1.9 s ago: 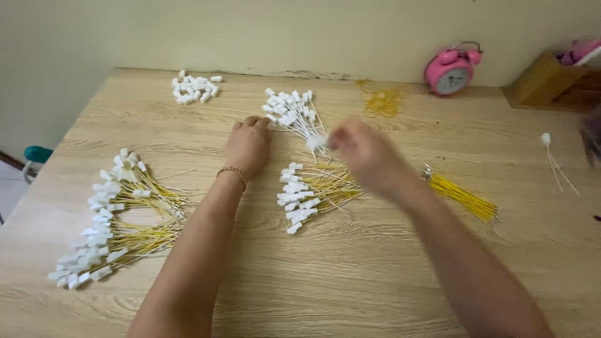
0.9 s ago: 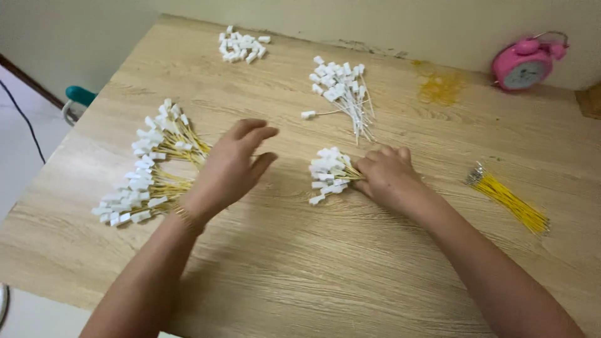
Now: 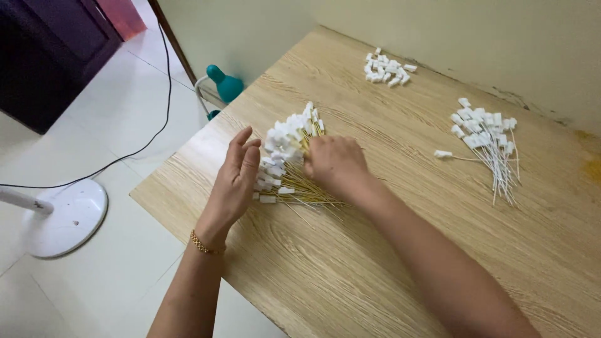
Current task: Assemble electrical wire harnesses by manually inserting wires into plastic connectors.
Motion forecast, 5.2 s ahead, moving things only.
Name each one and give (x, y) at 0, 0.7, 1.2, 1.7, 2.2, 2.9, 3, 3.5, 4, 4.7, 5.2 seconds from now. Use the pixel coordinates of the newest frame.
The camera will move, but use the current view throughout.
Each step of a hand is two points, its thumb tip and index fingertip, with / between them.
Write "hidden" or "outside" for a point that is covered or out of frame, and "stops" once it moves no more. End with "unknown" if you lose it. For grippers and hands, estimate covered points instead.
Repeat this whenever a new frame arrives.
bundle of white wires with white connectors: (488, 139) (488, 139) (488, 139) (488, 139) (498, 143) (479, 167) (489, 176) (520, 182) stops
small bunch of yellow wires: hidden hidden hidden hidden outside outside outside outside (592, 213) (556, 212) (548, 215)
white connector with wire: (443, 154) (443, 154) (443, 154) hidden hidden (432, 138) (434, 156) (446, 165) (419, 171) (500, 196) (501, 201)
left hand: (254, 149)/(250, 129) (321, 150)/(311, 151) (319, 139)/(317, 127) (473, 177)/(477, 152) (479, 162)/(494, 127) (490, 184)/(499, 175) (507, 196)/(511, 181) outside (407, 177)/(409, 158) (472, 189)/(477, 186) (472, 190)/(482, 189)
right hand: (306, 165)/(319, 159) outside outside outside outside outside outside outside (571, 214)/(565, 210) (530, 211)/(534, 204) (523, 213)/(528, 209)

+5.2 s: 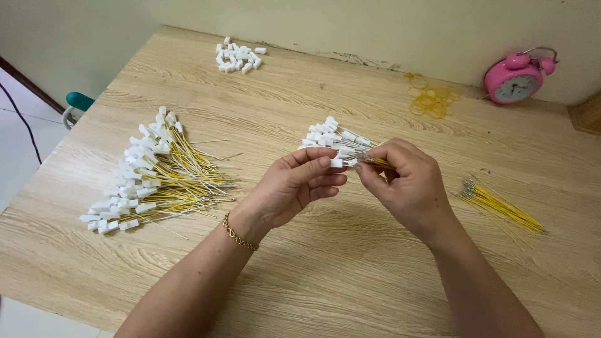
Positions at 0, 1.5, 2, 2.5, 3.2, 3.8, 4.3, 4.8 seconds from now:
small bunch of yellow wires: (378, 162) (448, 111) (421, 142) (402, 146) (388, 155) (384, 156) (369, 164) (393, 134)
white connector with wire: (336, 163) (324, 203) (319, 220) stops
white connector with wire: hidden hidden hidden (356, 148) (351, 160) (349, 156) (346, 165) (305, 208)
left hand: (321, 158)/(333, 154) (321, 200)/(320, 198) (357, 171)/(347, 162) (344, 155)/(343, 149) (338, 161)/(345, 153) (340, 158)/(347, 150) (339, 165)/(345, 158) (317, 178)/(315, 168)
right hand: (360, 167)/(365, 162) (436, 112)/(429, 119) (396, 144)/(399, 144) (384, 153)/(386, 151) (371, 165)/(378, 161) (370, 162)/(375, 162) (357, 168)/(362, 171) (388, 142)/(390, 149)

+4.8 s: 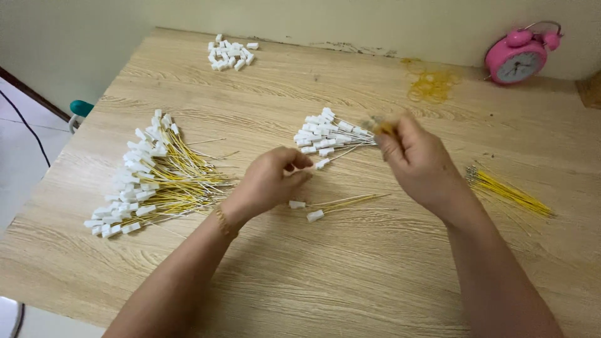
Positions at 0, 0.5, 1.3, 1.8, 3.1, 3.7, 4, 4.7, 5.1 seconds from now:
small bunch of yellow wires: (384, 130) (378, 145) (375, 150) (373, 151) (374, 147) (382, 144) (375, 148) (374, 146) (380, 143)
white connector with wire: (322, 163) (314, 152) (341, 155) (337, 153) (324, 167) (311, 204) stops
white connector with wire: hidden hidden hidden hidden hidden hidden (325, 147) (344, 154) (340, 150)
left hand: (311, 177)/(309, 167) (320, 156)/(315, 152) (329, 148)/(341, 150) (325, 145)/(337, 147) (330, 175)/(332, 174) (327, 157)/(324, 145) (331, 152)/(327, 143) (341, 155)/(346, 153) (333, 145)/(343, 144)
right hand: (379, 137)/(382, 144) (361, 154)/(359, 153) (359, 156)/(364, 154) (360, 159)/(364, 154) (372, 148)/(363, 150) (366, 148)/(369, 150) (362, 153)/(363, 156) (356, 153)/(355, 154) (360, 150)/(365, 152)

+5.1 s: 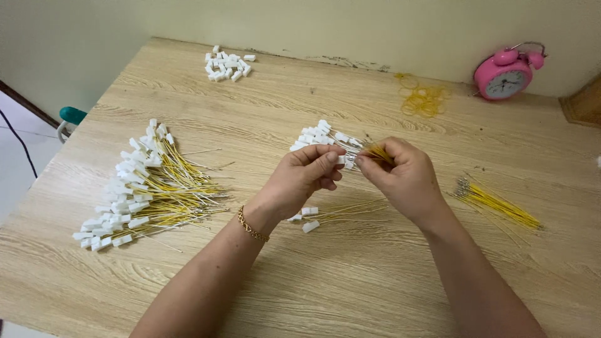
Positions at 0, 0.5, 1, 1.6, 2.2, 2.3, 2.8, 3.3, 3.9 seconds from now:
small bunch of yellow wires: (378, 153) (370, 159) (356, 159) (383, 150) (395, 145) (400, 146) (389, 147) (385, 152) (375, 165)
white connector with wire: (340, 160) (339, 161) (341, 166) (326, 187) (312, 207) stops
white connector with wire: hidden hidden hidden hidden hidden hidden (353, 145) (353, 150) (358, 163)
left hand: (332, 155)/(342, 153) (330, 153)/(342, 157) (334, 162)/(340, 164) (343, 166)/(344, 155) (347, 167)/(352, 157) (346, 161)/(352, 149) (343, 147)/(348, 140) (343, 148)/(348, 135) (346, 161)/(349, 154)
right hand: (359, 160)/(364, 162) (355, 165)/(360, 170) (351, 170)/(356, 174) (370, 154)/(371, 154) (381, 149)/(380, 144) (383, 148)/(381, 146) (376, 151)/(378, 150) (370, 157)/(374, 157) (367, 168)/(370, 164)

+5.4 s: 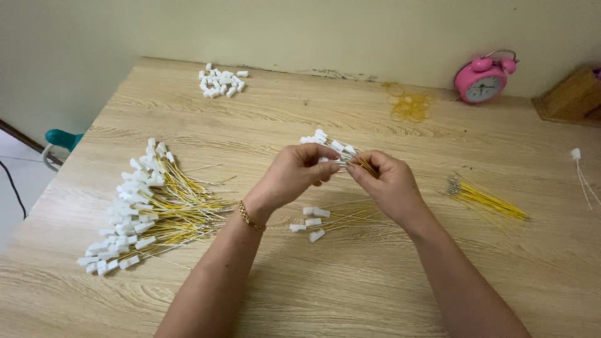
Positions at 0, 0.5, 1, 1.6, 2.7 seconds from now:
white connector with wire: (336, 163) (346, 165) (341, 160) (346, 162) (355, 167)
left hand: (336, 168)/(337, 164) (340, 162)/(346, 163) (332, 156)/(342, 152) (338, 160)/(347, 155) (345, 162)/(354, 161)
right hand: (351, 169)/(350, 167) (356, 167)/(355, 165) (360, 165)/(361, 169) (361, 166)/(362, 169) (366, 168)/(369, 165)

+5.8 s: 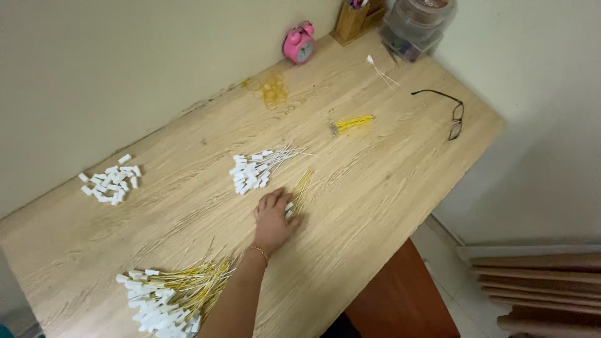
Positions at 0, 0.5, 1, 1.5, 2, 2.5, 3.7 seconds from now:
small bunch of yellow wires: hidden hidden hidden (363, 162) (321, 138) (305, 142) (301, 143)
white connector with wire: hidden hidden hidden hidden hidden (269, 165) (280, 159)
left hand: (302, 218)/(292, 195) (296, 224)/(286, 199) (290, 225)/(283, 200) (288, 199)/(286, 189) (272, 165)/(268, 161) (266, 170)/(267, 161) (280, 163)/(278, 155)

